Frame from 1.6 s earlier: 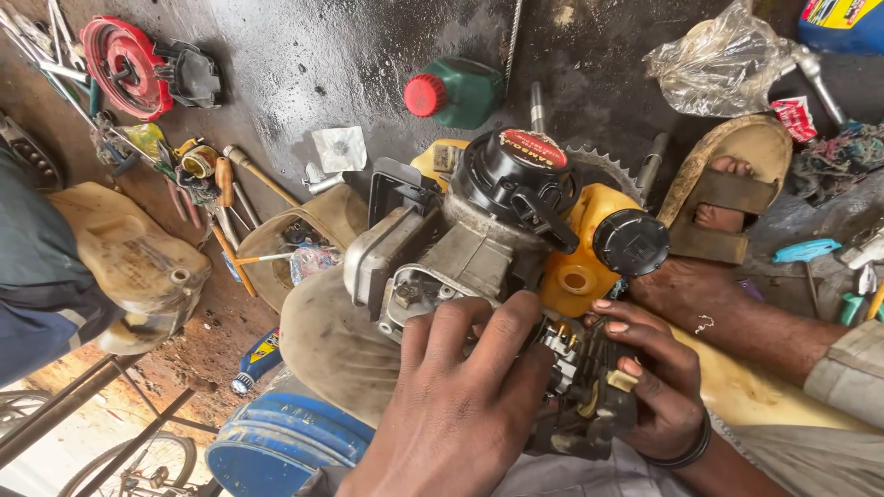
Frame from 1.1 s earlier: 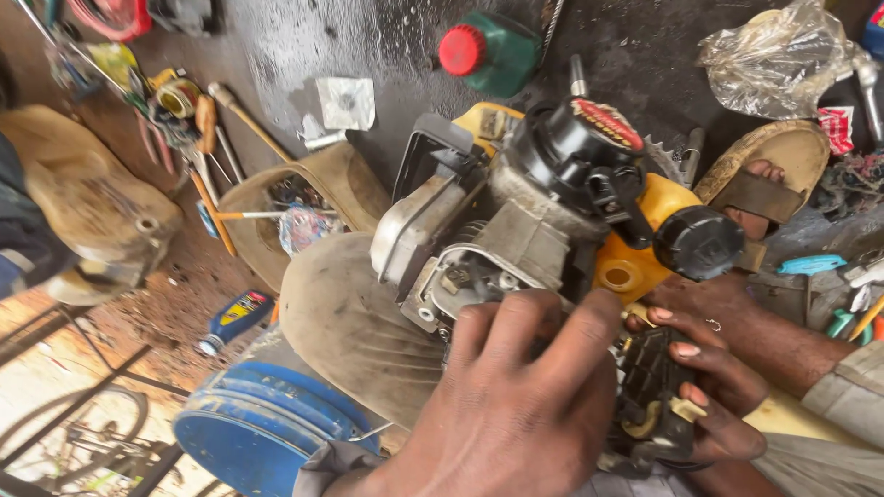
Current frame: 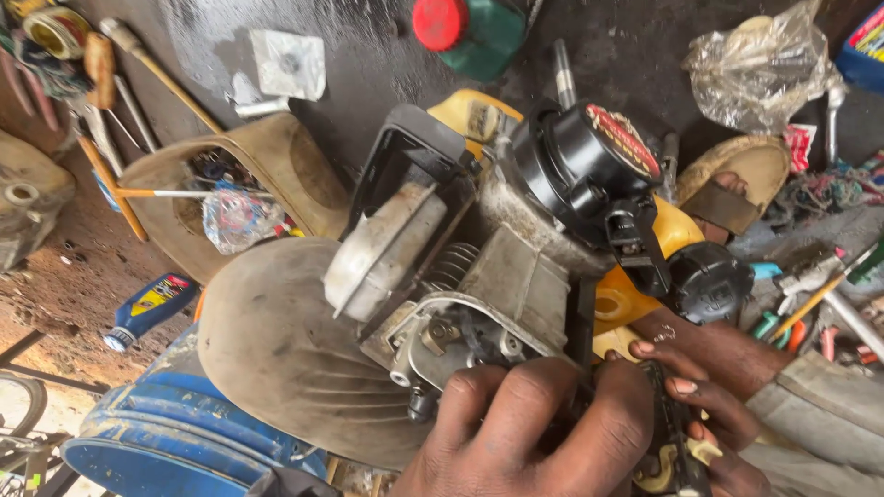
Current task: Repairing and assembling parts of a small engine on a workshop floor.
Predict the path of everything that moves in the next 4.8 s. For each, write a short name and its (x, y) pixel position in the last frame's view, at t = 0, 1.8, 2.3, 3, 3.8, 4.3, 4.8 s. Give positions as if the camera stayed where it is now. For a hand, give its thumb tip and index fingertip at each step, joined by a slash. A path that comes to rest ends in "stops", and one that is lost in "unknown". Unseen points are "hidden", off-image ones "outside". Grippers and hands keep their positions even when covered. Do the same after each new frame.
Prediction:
small engine with yellow fuel tank: (525, 276) (516, 276) (572, 324) (624, 364) (614, 397) (610, 403) (589, 400)
left hand: (619, 450)/(636, 386) (611, 428)/(613, 386) outside/(626, 455) outside/(641, 456) outside (601, 489)/(624, 473) outside
right hand: (692, 425)/(671, 387) (703, 495)/(666, 435) (682, 443)/(661, 384) (582, 459)/(710, 460) (610, 438)/(693, 457) (574, 459)/(685, 475) (612, 442)/(687, 460)

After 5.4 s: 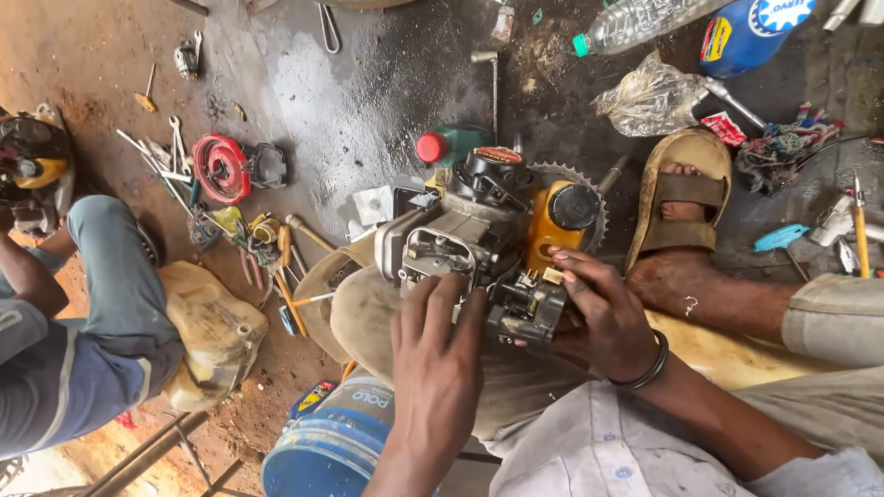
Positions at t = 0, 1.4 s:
small engine with yellow fuel tank: (486, 242) (475, 256)
left hand: (468, 334)/(477, 287) (513, 374)/(406, 263)
right hand: (532, 327)/(564, 275) (557, 340)/(577, 243)

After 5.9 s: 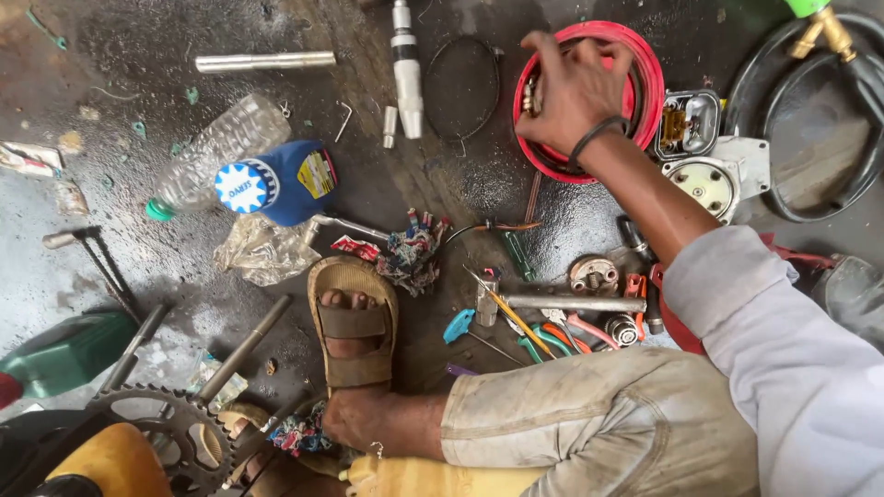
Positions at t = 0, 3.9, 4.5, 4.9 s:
right hand: (523, 123)/(528, 46) (528, 256)/(518, 240) outside outside

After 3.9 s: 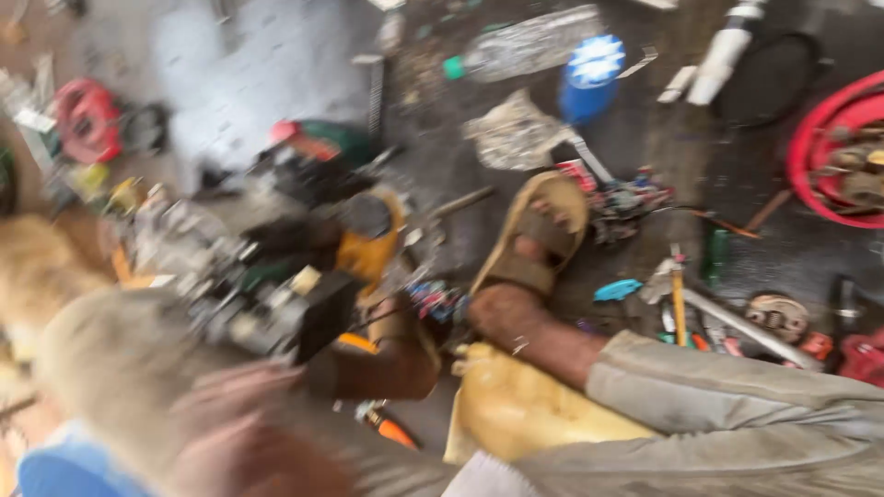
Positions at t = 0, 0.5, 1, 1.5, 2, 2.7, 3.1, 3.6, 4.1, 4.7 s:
right hand: (754, 312)/(754, 293) (424, 444)/(427, 435) (343, 364)/(346, 348) (348, 360)/(349, 356) (341, 371)/(354, 352) (373, 407)/(388, 389) (381, 441)/(375, 422) (350, 373)/(349, 365) (331, 369)/(339, 359) (329, 379)/(338, 370)

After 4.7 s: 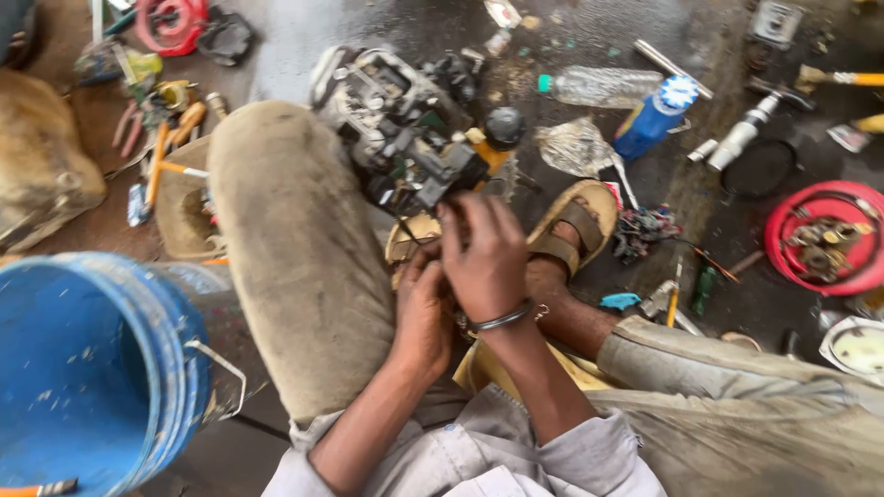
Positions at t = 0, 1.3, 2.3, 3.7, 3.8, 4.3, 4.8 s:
silver pneumatic screwdriver: (742, 134) (753, 165) (528, 252) (526, 264) (522, 271) (537, 268) (639, 263)
multicoloured cotton waste rag: (464, 262) (464, 262) (464, 262) (464, 262) (464, 262) (464, 262) (454, 280)
right hand: (450, 207)/(458, 202) (756, 161)/(744, 182) (539, 282)/(545, 227) (571, 277)/(538, 278) (547, 289)/(548, 264) (581, 256)/(549, 265) (680, 253)/(614, 295)

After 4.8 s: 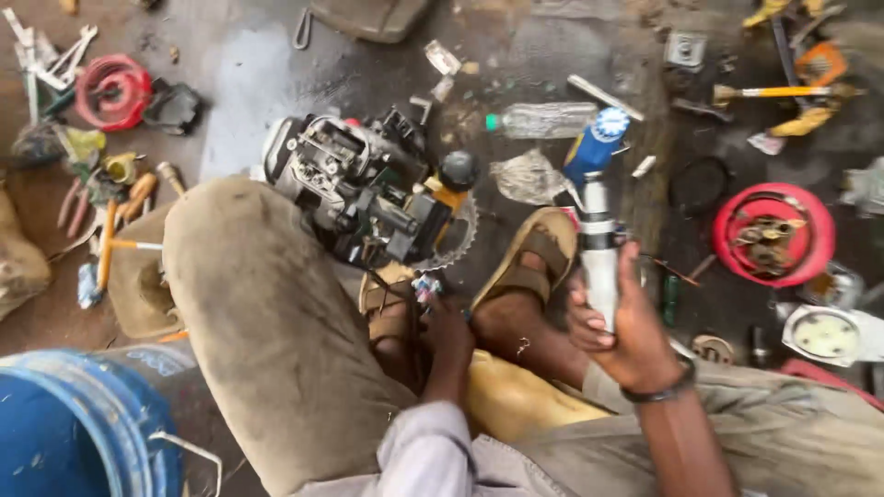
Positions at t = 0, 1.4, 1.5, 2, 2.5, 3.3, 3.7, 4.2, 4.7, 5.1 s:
silver pneumatic screwdriver: (598, 255) (538, 264) (490, 195) (450, 180) (628, 186) (477, 254) (421, 216) (412, 252) (533, 299) (491, 216)
multicoloured cotton waste rag: (430, 289) (469, 216) (487, 233) (435, 225) (590, 227) (705, 238) (456, 270) (545, 342) (514, 346) (518, 234)
left hand: (468, 294)/(455, 280) (512, 250)/(488, 165) (524, 270)/(496, 180) (493, 251)/(487, 206) (569, 322)/(582, 253) (481, 227)/(505, 217) (418, 214)/(466, 211) (376, 189)/(418, 211) (505, 231)/(509, 192) (484, 229)/(513, 223)
right hand: (638, 235)/(582, 287) (526, 297)/(531, 248) (539, 293)/(542, 236) (532, 290)/(565, 220) (597, 227)/(555, 217) (566, 287)/(583, 256) (446, 329)/(456, 303) (553, 326)/(534, 266) (534, 245)/(505, 224) (492, 240)/(544, 197)

